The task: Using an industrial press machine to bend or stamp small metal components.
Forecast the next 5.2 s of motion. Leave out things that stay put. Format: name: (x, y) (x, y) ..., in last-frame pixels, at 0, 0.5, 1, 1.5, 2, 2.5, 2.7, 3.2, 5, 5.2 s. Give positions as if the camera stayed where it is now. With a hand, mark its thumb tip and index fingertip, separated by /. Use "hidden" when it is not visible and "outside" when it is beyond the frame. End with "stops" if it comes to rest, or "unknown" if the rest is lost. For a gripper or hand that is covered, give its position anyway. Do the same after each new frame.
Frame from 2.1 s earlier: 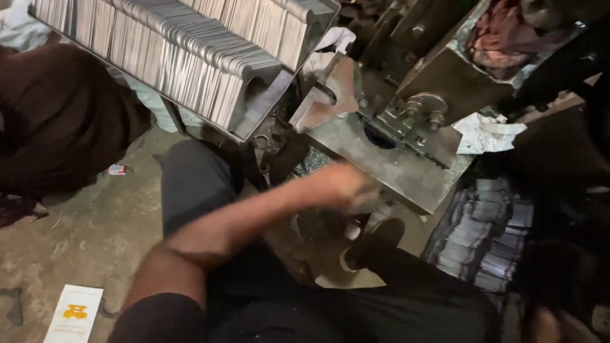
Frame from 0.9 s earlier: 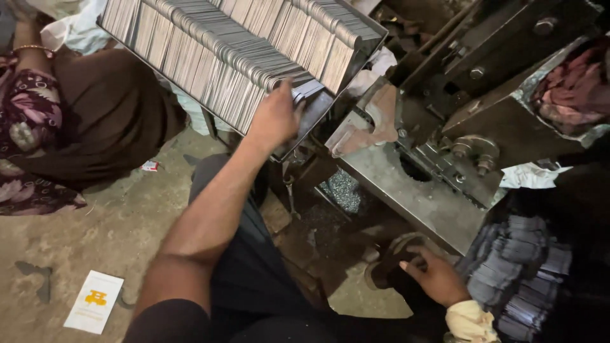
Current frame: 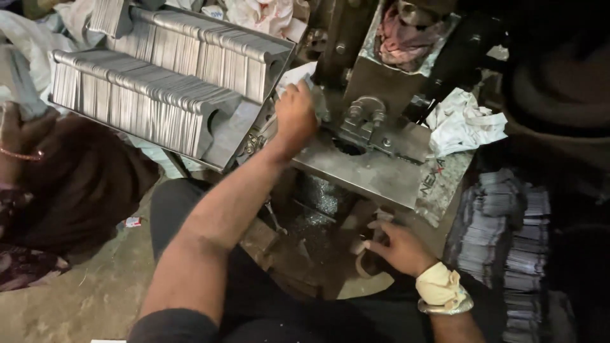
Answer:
stack of notched metal plates: (313, 101) (302, 93) (295, 90) stops
notched triangular metal plate: hidden hidden (306, 95) (354, 155) (358, 159) (359, 146) (347, 164) (359, 165) hidden hidden
notched triangular metal plate: hidden hidden hidden hidden hidden hidden hidden (311, 96) (366, 170) (378, 169)
left hand: (307, 105)/(302, 87) (304, 123)/(294, 86) (296, 129)/(308, 108) (336, 187)/(353, 165) (337, 191)/(355, 171) (343, 186)/(354, 168) (344, 180)/(348, 163) (304, 126)/(305, 105) (367, 209)/(379, 191) (370, 206)/(379, 188)
right hand: (368, 244)/(372, 227) (373, 235)/(377, 214) (368, 238)/(370, 219) (366, 236)/(370, 219) (371, 170)/(373, 158) (359, 182)/(354, 157) (357, 179)/(352, 162) (371, 151)/(363, 156) (374, 198)/(373, 180) (403, 184)/(398, 171)

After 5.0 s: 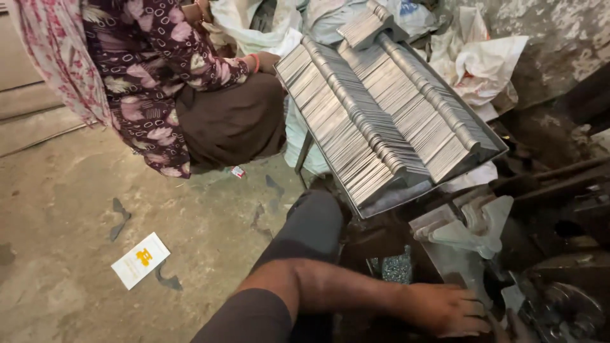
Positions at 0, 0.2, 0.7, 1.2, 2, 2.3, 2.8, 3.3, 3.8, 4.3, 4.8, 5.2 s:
notched triangular metal plate: (509, 313) (509, 315) (492, 335) (487, 303) (603, 334) (607, 332) (606, 326) (606, 326) (606, 326) (606, 326) (606, 326) hidden
notched triangular metal plate: (484, 233) (484, 233) (484, 233) (488, 221) (515, 285) (520, 285) (513, 282) (522, 275) (489, 295) (491, 293) outside (551, 327)
notched triangular metal plate: hidden hidden hidden hidden (508, 209) (508, 209) (508, 209) (508, 209) (508, 209) (512, 269) (503, 286) (508, 289)
left hand: (462, 337)/(488, 331) outside/(503, 336) (466, 252)/(479, 238) (449, 244)/(471, 236) (458, 302)/(486, 295) (459, 293)/(488, 285) (452, 292)/(474, 286) (465, 304)/(485, 295) (460, 222)/(474, 206) (464, 267)/(479, 258) (448, 295)/(471, 285) (452, 298)/(480, 286)
right hand: (469, 329)/(478, 311) (494, 332)/(498, 316) (519, 340)/(504, 338) (501, 308)/(489, 306) (593, 338)/(592, 340) (584, 330)/(583, 328) (566, 312)/(574, 316) (484, 308)/(493, 284) (502, 286)/(488, 282) (500, 283)/(487, 282) (539, 337)/(536, 337) (561, 317)/(569, 321)

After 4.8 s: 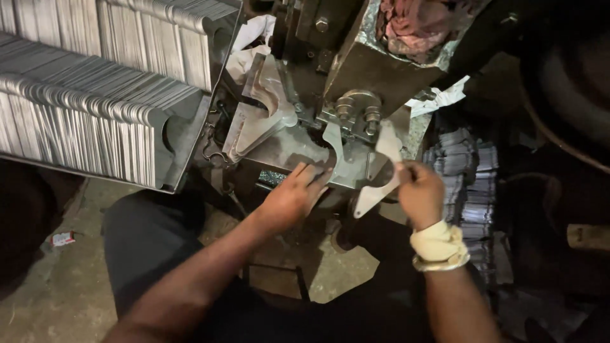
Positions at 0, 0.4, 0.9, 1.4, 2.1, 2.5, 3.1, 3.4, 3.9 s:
notched triangular metal plate: (390, 175) (391, 152) (394, 147) (394, 147) (394, 147) (394, 147) hidden hidden hidden
notched triangular metal plate: (338, 160) (341, 160) (338, 154) (339, 185) (337, 170) (349, 177) (392, 148) stops
notched triangular metal plate: (278, 111) (278, 111) (278, 111) (278, 111) (278, 111) (311, 148) (339, 156) (338, 155) (329, 187)
left hand: (320, 196)/(327, 173) (323, 196)/(331, 169) (320, 193)/(331, 170) (277, 146)/(277, 118) (270, 136)/(272, 115) (288, 164)/(296, 143) (317, 194)/(329, 174) (319, 192)/(330, 169) (315, 185)/(312, 162)
right hand: (391, 165)/(391, 165) (397, 134)/(403, 131) (353, 172)/(347, 148) (341, 174)/(334, 175) (344, 151)/(333, 156) (364, 164)/(359, 164) (403, 135)/(404, 133) (396, 135)/(404, 131) (343, 195)/(333, 180)

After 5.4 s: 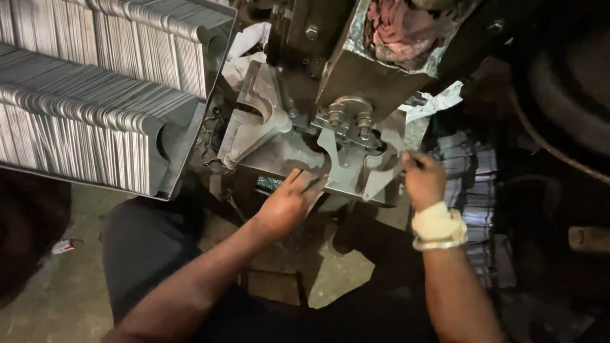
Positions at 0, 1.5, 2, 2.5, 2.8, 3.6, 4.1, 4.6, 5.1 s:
notched triangular metal plate: (335, 166) (337, 178) (335, 178) (389, 173) (385, 155) (403, 156) (403, 156) (403, 156) hidden
notched triangular metal plate: (271, 118) (271, 118) (283, 120) (337, 162) (338, 156) (344, 158) (343, 174) (342, 177) (390, 188)
notched triangular metal plate: hidden hidden hidden (286, 113) (286, 113) (286, 113) (286, 113) (306, 132) (340, 170)
left hand: (311, 203)/(324, 181) (274, 145)/(272, 124) (274, 145)/(277, 126) (317, 195)/(325, 174) (320, 192)/(327, 169) (325, 196)/(333, 179) (282, 141)/(281, 118) (291, 160)/(294, 139) (316, 198)/(333, 177)
right hand: (401, 155)/(403, 154) (348, 161)/(340, 167) (345, 159)/(338, 163) (398, 165)/(395, 165) (399, 142)/(399, 141) (343, 191)/(337, 167) (350, 158)/(342, 165) (349, 159)/(340, 163) (393, 170)/(393, 169)

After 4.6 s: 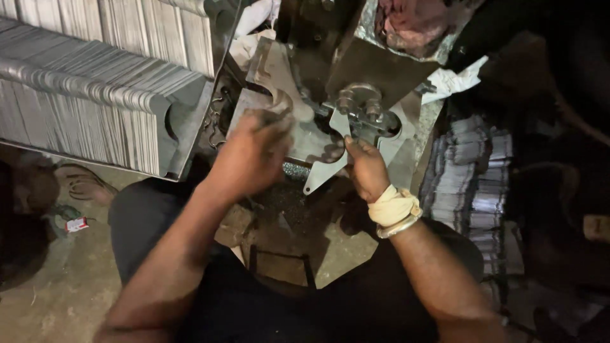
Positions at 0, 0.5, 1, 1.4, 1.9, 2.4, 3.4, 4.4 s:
notched triangular metal plate: (338, 155) (390, 165) (393, 134) (393, 134) (393, 134) (393, 134) hidden hidden
notched triangular metal plate: (295, 107) (336, 149) (334, 137) (333, 138) (336, 178) (333, 156) (392, 135) (390, 125)
notched triangular metal plate: hidden (275, 95) (275, 95) (275, 95) (275, 95) (275, 95) (336, 138) (316, 166)
left hand: (284, 139)/(287, 116) (314, 179)/(331, 157) (319, 176)/(328, 150) (322, 180)/(329, 161) (281, 132)/(276, 103) (265, 125)/(266, 103) (315, 174)/(327, 149) (304, 163)/(304, 135)
right hand: (348, 137)/(339, 142) (395, 148)/(395, 147) (404, 116)/(412, 108) (342, 168)/(337, 141) (341, 167)/(335, 165) (343, 136)/(332, 141) (406, 115)/(410, 117) (335, 174)/(332, 161)

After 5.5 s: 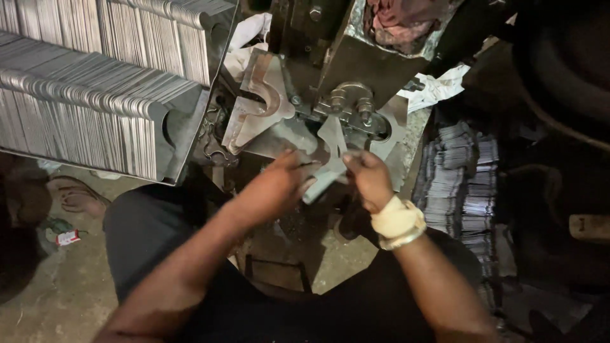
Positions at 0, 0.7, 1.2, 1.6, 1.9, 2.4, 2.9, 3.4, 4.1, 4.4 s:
notched triangular metal plate: (333, 167) (398, 144) (398, 144) (398, 144) (398, 144) (398, 144) hidden hidden hidden hidden
notched triangular metal plate: (326, 136) (342, 149) (339, 146) (335, 175) (340, 166) (339, 166) (386, 157) (393, 143) stops
notched triangular metal plate: (275, 107) (275, 107) (275, 107) (275, 107) (275, 107) (294, 110) (334, 147) (337, 147) (328, 182) (342, 171)
left hand: (307, 190)/(315, 171) (323, 186)/(330, 159) (325, 190)/(333, 170) (303, 162)/(303, 143) (274, 140)/(273, 118) (284, 144)/(288, 124) (316, 180)/(324, 159) (320, 184)/(328, 160) (323, 187)/(329, 161) (276, 140)/(276, 116)
right hand: (352, 155)/(348, 159) (410, 132)/(416, 124) (341, 185)/(335, 158) (337, 184)/(336, 174) (348, 154)/(339, 157) (350, 152)/(341, 155) (396, 153)/(395, 154) (404, 129)/(411, 128) (343, 185)/(340, 170) (351, 158)/(342, 165)

